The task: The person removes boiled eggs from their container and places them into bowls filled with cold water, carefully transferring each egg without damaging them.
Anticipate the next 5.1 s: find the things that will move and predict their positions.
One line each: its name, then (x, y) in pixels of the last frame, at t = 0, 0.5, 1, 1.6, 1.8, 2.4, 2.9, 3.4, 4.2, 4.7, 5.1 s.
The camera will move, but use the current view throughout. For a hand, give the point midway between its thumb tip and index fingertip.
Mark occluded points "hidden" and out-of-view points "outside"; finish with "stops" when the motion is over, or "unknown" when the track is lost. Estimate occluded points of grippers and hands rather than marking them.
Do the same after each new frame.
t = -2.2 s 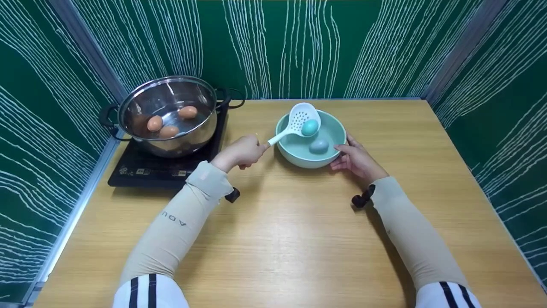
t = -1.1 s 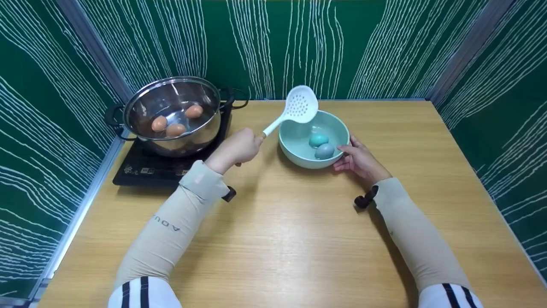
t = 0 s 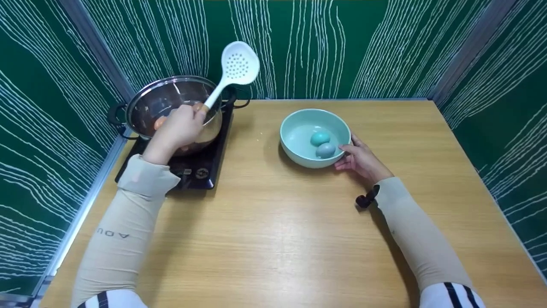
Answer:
white slotted spoon with wooden handle: (232, 74) (202, 70) (180, 85) (163, 106) (163, 108) (182, 112) (190, 117) (189, 116) (183, 104) (184, 97) (192, 93)
brown egg: (198, 108) (198, 108) (198, 108) (198, 108) (198, 108) (206, 108) (212, 112) (210, 109) (197, 95) (191, 90) (199, 88)
left hand: (216, 115) (192, 118) (171, 131) (153, 138) (154, 139) (169, 136) (172, 139) (169, 138) (160, 136) (163, 131) (169, 129)

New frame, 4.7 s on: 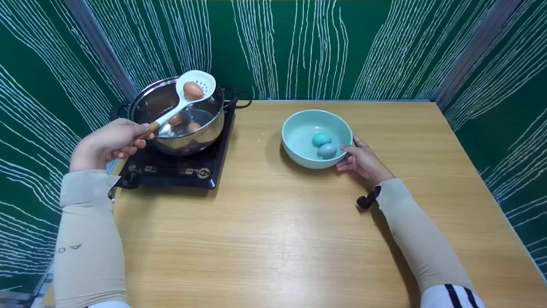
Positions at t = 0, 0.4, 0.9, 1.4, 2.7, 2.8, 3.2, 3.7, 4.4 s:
white slotted spoon with wooden handle: (186, 97) (194, 94) (210, 90) (237, 90) (285, 119) (287, 121) (295, 129) (294, 132) (297, 137)
brown egg: (193, 90) (201, 88) (214, 86) (241, 86) (288, 116) (292, 118) (305, 126) (311, 131) (316, 138)
left hand: (165, 130) (171, 129) (184, 126) (209, 123) (253, 146) (256, 148) (263, 154) stops

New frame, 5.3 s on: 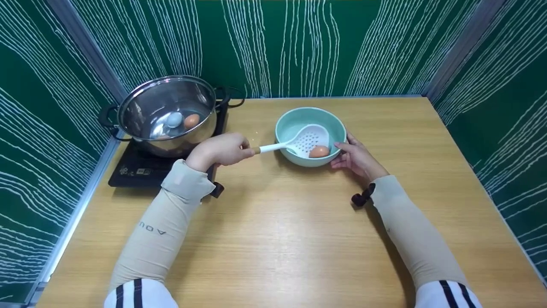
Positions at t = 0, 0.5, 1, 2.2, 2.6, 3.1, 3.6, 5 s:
white slotted spoon with wooden handle: (299, 144) (286, 120) (260, 92) (199, 73) (179, 79) (166, 92) (158, 101) hidden
left hand: (263, 155) (252, 144) (231, 129) (180, 122) (163, 127) (147, 135) (138, 142) unknown

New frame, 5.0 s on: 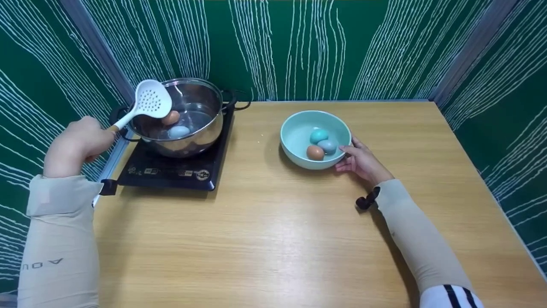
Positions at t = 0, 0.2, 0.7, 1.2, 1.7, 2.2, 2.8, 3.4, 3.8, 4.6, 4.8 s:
white slotted spoon with wooden handle: hidden (139, 107) (146, 115) (177, 119) (189, 121) (191, 118) (186, 111) (182, 107) (184, 104) (196, 96) (202, 94)
brown egg: (171, 117) (171, 117) (171, 117) (199, 112) (208, 113) (204, 116) (203, 109) (197, 103) (199, 100) (210, 90) (216, 88)

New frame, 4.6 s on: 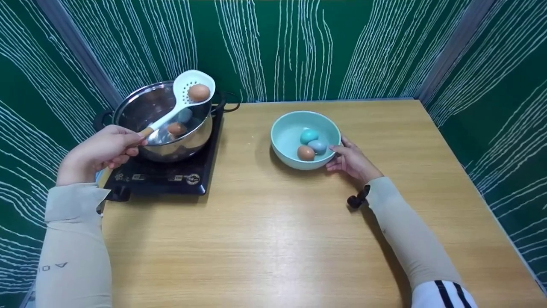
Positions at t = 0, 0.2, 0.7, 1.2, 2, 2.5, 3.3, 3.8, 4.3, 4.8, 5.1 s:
white slotted spoon with wooden handle: (184, 98) (190, 97) (216, 95) (244, 100) (272, 117) (281, 124) (287, 127) (289, 126) (280, 116) (265, 92) (247, 80)
brown egg: (198, 92) (205, 91) (231, 90) (259, 97) (285, 117) (293, 125) (297, 131) (302, 140) (297, 150) stops
left hand: (158, 139) (163, 136) (190, 133) (215, 136) (244, 150) (254, 154) (260, 157) (261, 156) (254, 154) (239, 139) (222, 133)

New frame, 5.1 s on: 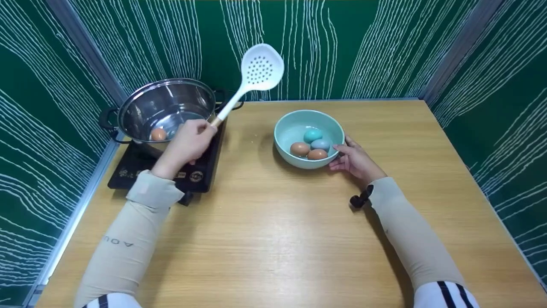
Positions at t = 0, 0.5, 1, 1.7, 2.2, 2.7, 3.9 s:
white slotted spoon with wooden handle: (252, 79) (223, 73) (194, 74) (166, 88) (154, 98) (151, 100) (172, 120)
brown egg: (158, 134) (158, 134) (158, 134) (158, 134) (158, 134) (158, 134) (199, 119)
left hand: (226, 131) (198, 127) (167, 126) (133, 131) (124, 136) (124, 136) (146, 144)

